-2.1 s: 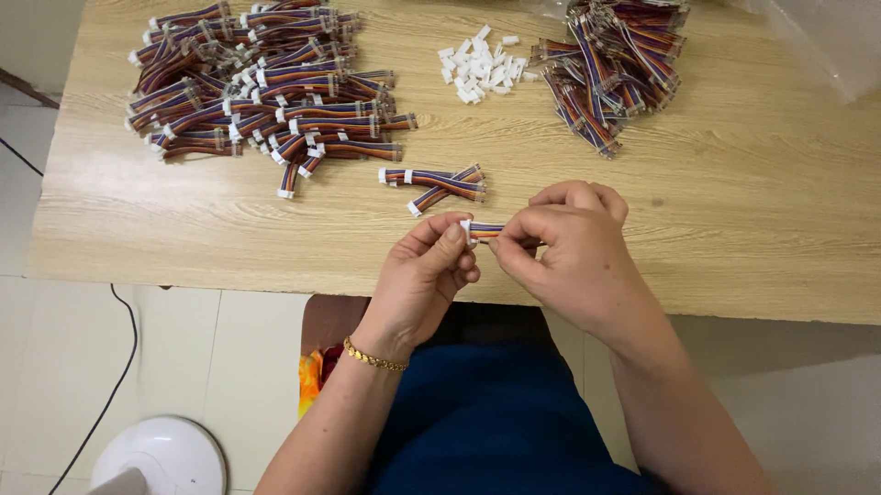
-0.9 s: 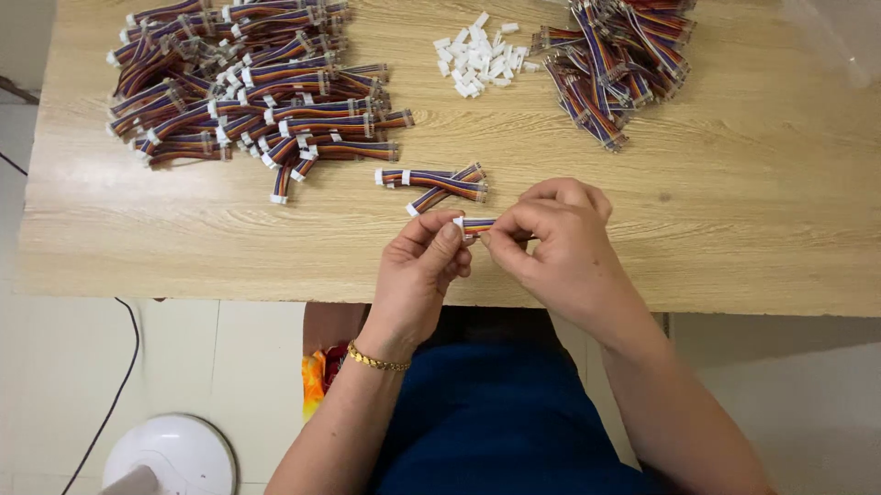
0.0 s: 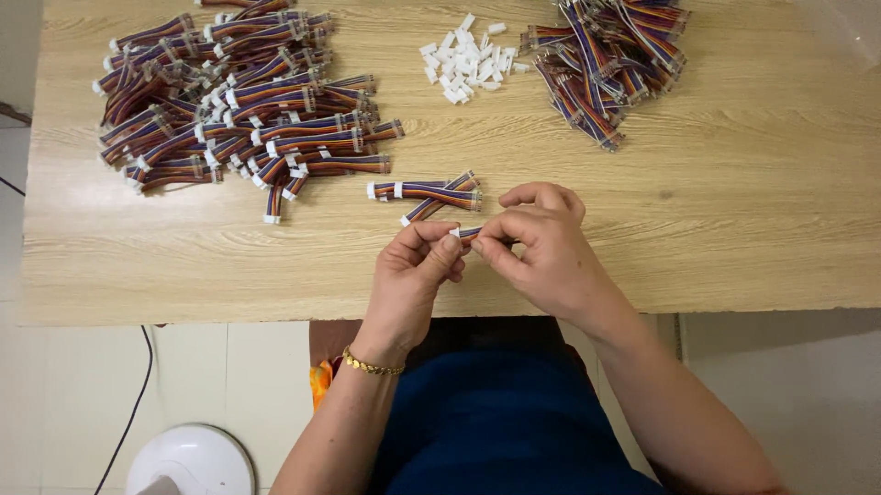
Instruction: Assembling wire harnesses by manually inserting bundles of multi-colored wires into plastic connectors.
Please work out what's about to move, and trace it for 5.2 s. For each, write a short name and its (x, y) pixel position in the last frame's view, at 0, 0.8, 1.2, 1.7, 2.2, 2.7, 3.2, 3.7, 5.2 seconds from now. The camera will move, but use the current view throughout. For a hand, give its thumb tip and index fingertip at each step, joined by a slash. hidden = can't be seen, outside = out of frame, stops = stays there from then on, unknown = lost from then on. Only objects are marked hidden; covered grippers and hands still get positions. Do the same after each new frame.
multicolored wire harness with white connector: (476, 234) (467, 210) (420, 198) hidden hidden hidden hidden hidden hidden
small bunch of wire harnesses: (429, 194) (429, 194) (438, 194) (358, 197) (330, 172) (324, 180) stops
multicolored wire bundle: hidden hidden hidden hidden (592, 126) (635, 105) (541, 246) (534, 270) (556, 254)
left hand: (455, 236)/(456, 226) (436, 217)/(435, 207) (420, 213)/(394, 181) (354, 224)/(341, 193) (329, 204)/(301, 170) (461, 258)/(455, 232) (526, 248)/(525, 241) (527, 276)/(536, 276) (521, 277)/(525, 276)
right hand: (479, 243)/(484, 250) (471, 230)/(471, 233) (529, 212)/(521, 200) (517, 240)/(510, 231) (596, 151)/(619, 129) (642, 144)/(644, 150) (572, 244)/(560, 256) (541, 254)/(541, 251) (592, 227)/(585, 223)

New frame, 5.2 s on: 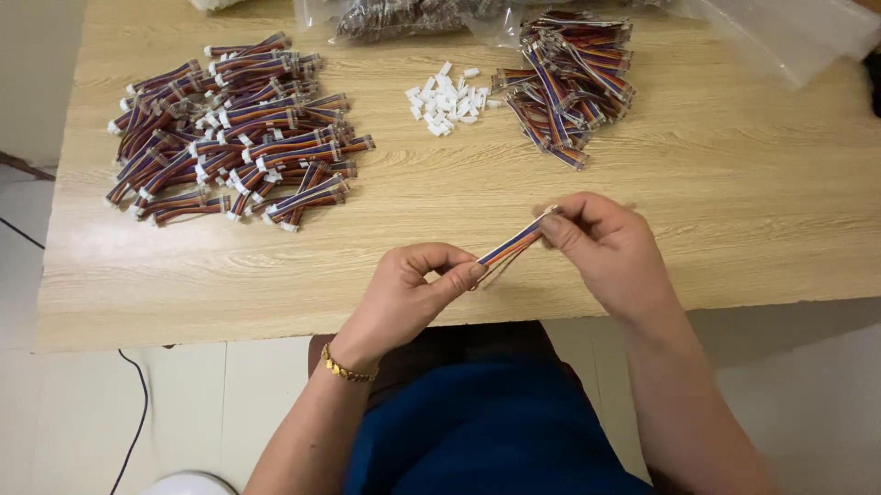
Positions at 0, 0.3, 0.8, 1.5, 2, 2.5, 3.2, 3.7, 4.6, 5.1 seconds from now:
multicolored wire bundle: (513, 245) (502, 259) (492, 271) (479, 259) (490, 233) (494, 231) (490, 256) (492, 262) (481, 271) (479, 273)
white plastic connector: hidden hidden hidden hidden hidden (416, 118) (469, 259) (467, 259) (456, 267) (453, 263)
left hand: (480, 266)/(486, 268) (483, 268)/(482, 280) (486, 271)/(484, 277) (469, 249)/(473, 248) (421, 128)/(417, 115) (413, 128)/(416, 119) (472, 264)/(468, 237) (468, 264)/(465, 245) (449, 271)/(451, 245) (445, 264)/(456, 242)
right hand: (544, 217)/(539, 216) (511, 248)/(510, 245) (493, 268)/(495, 266) (482, 248)/(486, 259) (490, 226)/(491, 235) (494, 224)/(494, 234) (483, 252)/(484, 265) (490, 259)/(488, 270) (480, 265)/(481, 276) (480, 269)/(485, 281)

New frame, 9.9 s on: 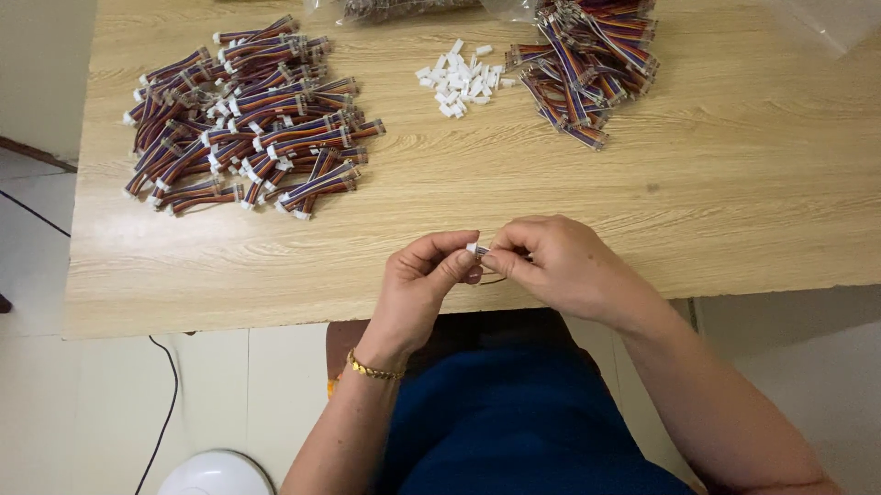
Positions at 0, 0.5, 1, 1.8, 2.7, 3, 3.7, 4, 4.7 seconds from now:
multicolored wire bundle: (491, 258) (497, 261) (491, 259) (491, 255) (490, 255) (488, 257) (488, 260) (497, 235) (496, 229)
white plastic connector: (472, 249) (474, 256) (469, 252) (463, 252) (465, 253) (469, 252) (473, 254) (455, 230) (451, 211)
left hand: (471, 254)/(475, 235) (477, 263)/(478, 244) (469, 257)/(471, 236) (462, 256)/(465, 237) (467, 260)/(469, 242) (469, 258)/(473, 239) (475, 259)/(476, 249) (426, 219)/(441, 209) (456, 229)/(464, 233)
right hand: (489, 257)/(503, 266) (492, 267)/(506, 271) (494, 265)/(497, 268) (499, 254)/(509, 255) (486, 256)/(492, 253) (486, 252)/(498, 258) (482, 255)/(494, 260) (518, 240)/(513, 249) (507, 238)/(506, 247)

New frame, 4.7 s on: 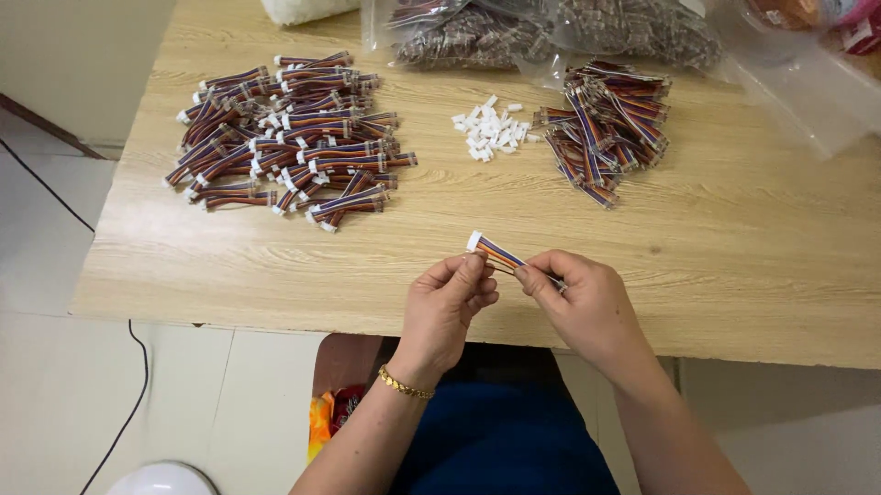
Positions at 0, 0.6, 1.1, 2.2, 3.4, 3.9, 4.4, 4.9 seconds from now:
multicolored wire bundle: (512, 263) (507, 263) (521, 273) (523, 271) (516, 292) (504, 298) stops
white plastic connector: (474, 241) (470, 242) (486, 250) (500, 260) (493, 280) (488, 293) stops
left hand: (474, 258)/(481, 263) (479, 262)/(488, 273) (478, 279)/(484, 281) (494, 277)/(499, 274) (460, 270)/(467, 259) (481, 285)/(490, 275) stops
right hand: (523, 271)/(520, 280) (518, 275)/(515, 284) (532, 290)/(529, 274) (519, 285)/(522, 292) (505, 306)/(508, 310) (503, 328)/(504, 335) (507, 317)/(512, 324) (511, 312)/(514, 321)

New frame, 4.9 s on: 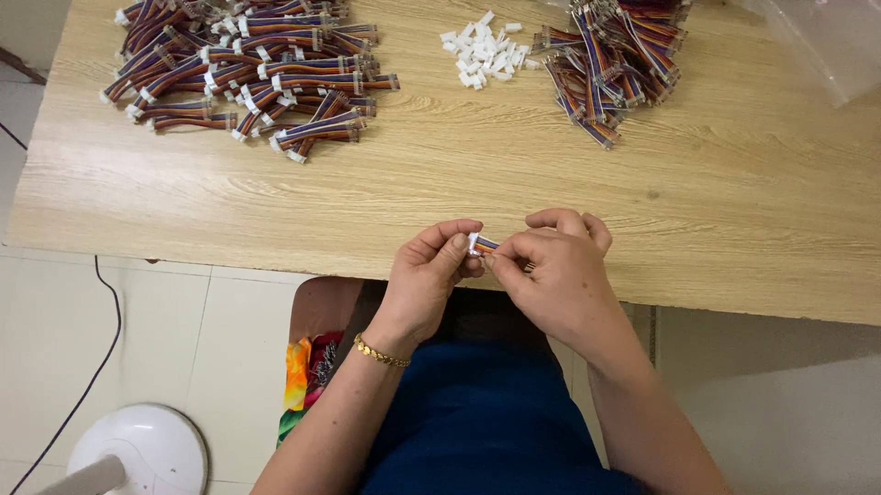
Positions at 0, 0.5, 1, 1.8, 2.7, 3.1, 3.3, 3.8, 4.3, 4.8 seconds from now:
multicolored wire bundle: (491, 247) (490, 239) (484, 237) (484, 233) (484, 224) (481, 202) (485, 183) (481, 155) (478, 148) (421, 166)
white plastic connector: (474, 243) (470, 236) (463, 234) (464, 231) (467, 218) (463, 199) (466, 180) (466, 151) (465, 146) (382, 157)
left hand: (466, 236)/(479, 226) (464, 232)/(475, 215) (457, 233)/(468, 220) (459, 228)/(467, 217) (465, 216)/(472, 203) (458, 201)/(465, 189) (462, 182)/(469, 170) (461, 157)/(469, 146) (463, 150)/(468, 141) (383, 157)/(387, 149)
right hand: (496, 261)/(498, 271) (496, 252)/(499, 262) (489, 252)/(492, 260) (487, 248)/(488, 254) (482, 232)/(485, 239) (483, 212)/(486, 216) (484, 195)/(488, 197) (483, 162)/(485, 170) (478, 155)/(481, 160) (562, 120)/(586, 111)

